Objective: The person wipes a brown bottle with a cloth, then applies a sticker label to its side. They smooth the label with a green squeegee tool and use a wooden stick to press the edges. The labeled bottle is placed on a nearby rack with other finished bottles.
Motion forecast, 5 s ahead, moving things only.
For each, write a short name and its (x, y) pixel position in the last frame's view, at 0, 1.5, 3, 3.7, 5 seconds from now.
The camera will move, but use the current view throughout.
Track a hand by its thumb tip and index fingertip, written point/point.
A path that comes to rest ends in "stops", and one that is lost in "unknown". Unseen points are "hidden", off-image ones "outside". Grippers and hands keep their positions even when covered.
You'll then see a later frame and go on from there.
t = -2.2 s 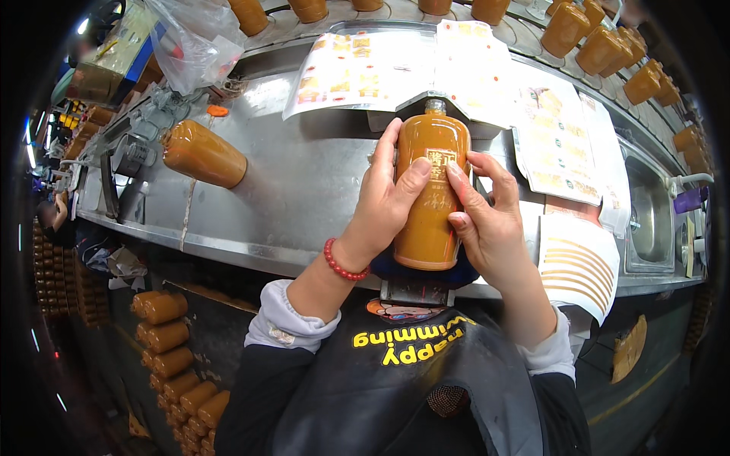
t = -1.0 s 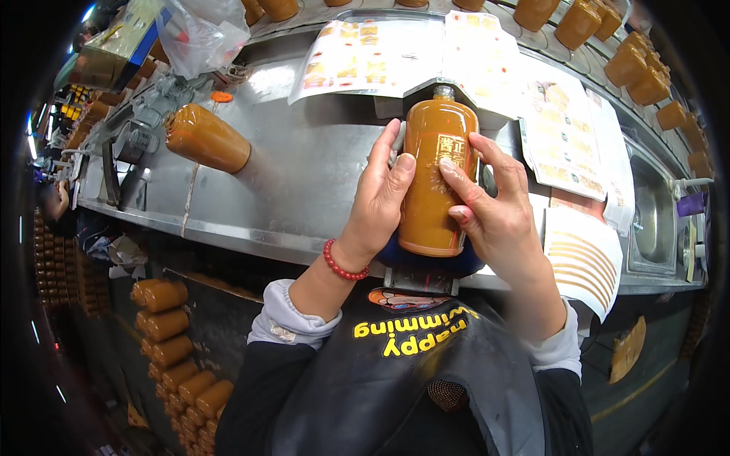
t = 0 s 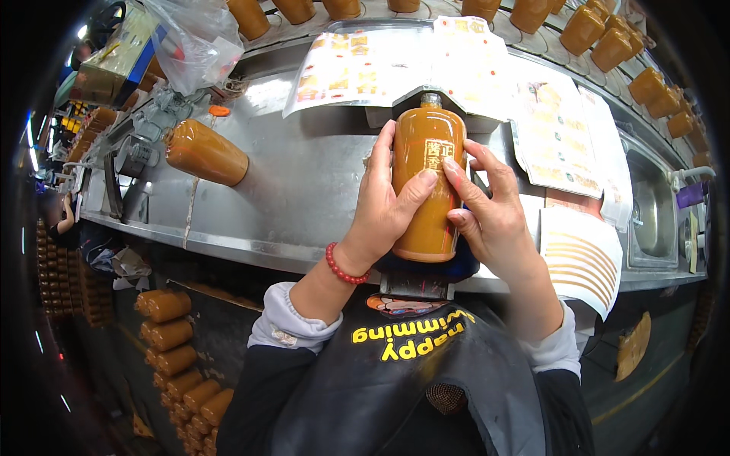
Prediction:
small white cloth: hidden (415, 165) (414, 250) (364, 245) (399, 218)
green squeegee: hidden (493, 153) (470, 174) (469, 172) (466, 170)
left hand: (428, 173)/(396, 128) (430, 239)/(436, 161) (413, 270)/(438, 265) (383, 257)/(390, 242) (420, 238)/(438, 219)
right hand: (448, 212)/(445, 167) (484, 140)/(490, 128) (466, 158)/(467, 149) (466, 156)/(467, 148) (461, 171)/(465, 152)

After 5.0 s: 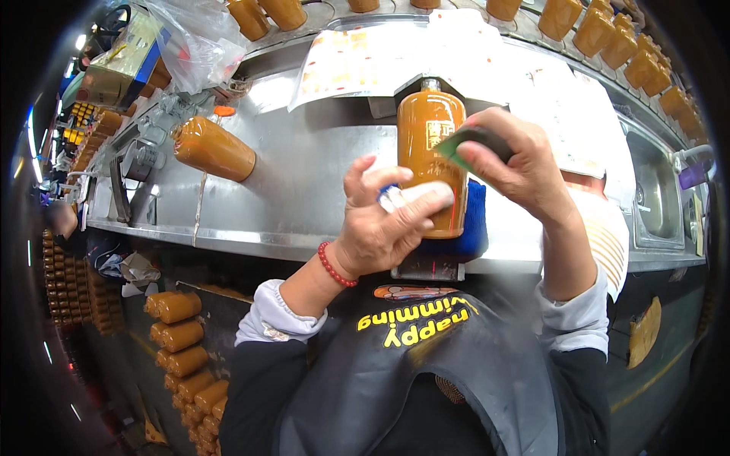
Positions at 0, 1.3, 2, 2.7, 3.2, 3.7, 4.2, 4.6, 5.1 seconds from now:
brown bottle with gold label: (431, 160) (447, 163) (209, 324) (205, 368) stops
brown bottle: (214, 149) (214, 149) (214, 149) (214, 149) (223, 141) (331, 127) (503, 174) (450, 172) (442, 161)
small white cloth: (406, 198) hidden hidden hidden (159, 339) hidden hidden hidden hidden
green squeegee: (468, 148) (452, 205) (484, 169) (338, 104) hidden hidden hidden hidden hidden
left hand: (428, 218)/(444, 197) (438, 82)/(449, 95) (166, 333)/(168, 319) (185, 371)/(190, 380) (170, 321)/(159, 322) (273, 189)/(221, 105) (449, 134)/(447, 128) (435, 130)/(439, 122) (437, 121)/(440, 116)
right hand: (463, 149)/(466, 132) (460, 213)/(444, 193) (494, 157)/(478, 125) (320, 77)/(291, 80) (192, 109)/(194, 97) (391, 9)/(379, 2) (509, 137)/(491, 122) (481, 146)/(468, 120) (476, 156)/(471, 127)

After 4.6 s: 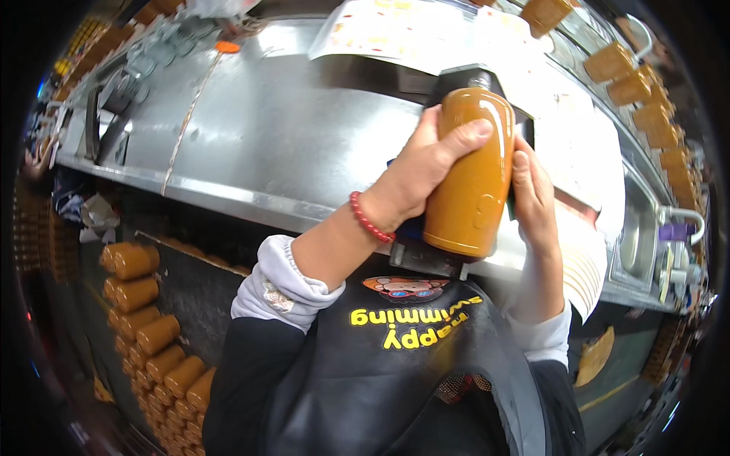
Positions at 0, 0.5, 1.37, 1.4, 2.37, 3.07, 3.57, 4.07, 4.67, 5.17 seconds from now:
brown bottle: (470, 169) (468, 156) (214, 72) (213, 73) (204, 61) stops
brown bottle: hidden hidden outside outside (563, 29) (277, 65) (269, 41) stops
brown bottle: hidden hidden hidden hidden hidden outside outside outside outside (428, 129)
green squeegee: hidden hidden hidden hidden hidden hidden hidden (639, 201) (625, 206) hidden
left hand: (483, 125)/(476, 116) (487, 116)/(480, 110) (226, 66)/(167, 70) (229, 67)/(168, 70) (535, 70)/outside (307, 71)/(233, 44) (324, 46)/(245, 6) outside unknown
right hand: (516, 153)/(502, 123) (508, 161)/(504, 130) outside outside unknown

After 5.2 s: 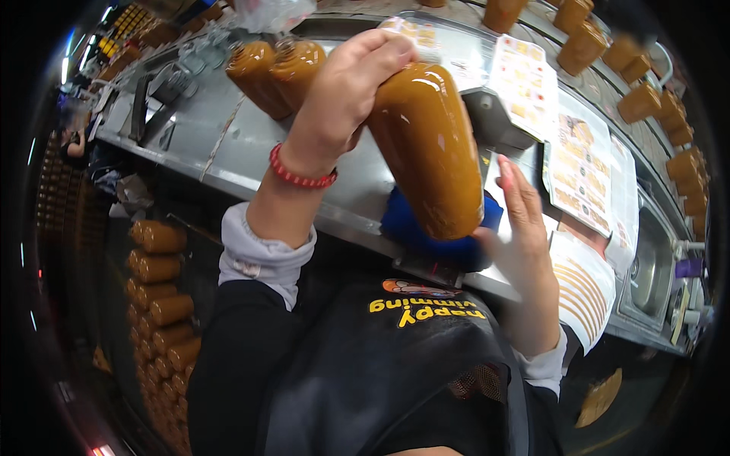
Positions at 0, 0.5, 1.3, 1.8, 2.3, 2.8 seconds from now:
brown bottle: (427, 146) (201, 115) (227, 87) stops
left hand: (392, 54)/(415, 48) (171, 91)/(169, 94) outside outside outside outside
right hand: (481, 223)/(501, 166) (531, 149)/(537, 110) (573, 241)/(593, 214) (588, 284)/(606, 271) (586, 290)/(600, 276) (606, 282)/(618, 262)

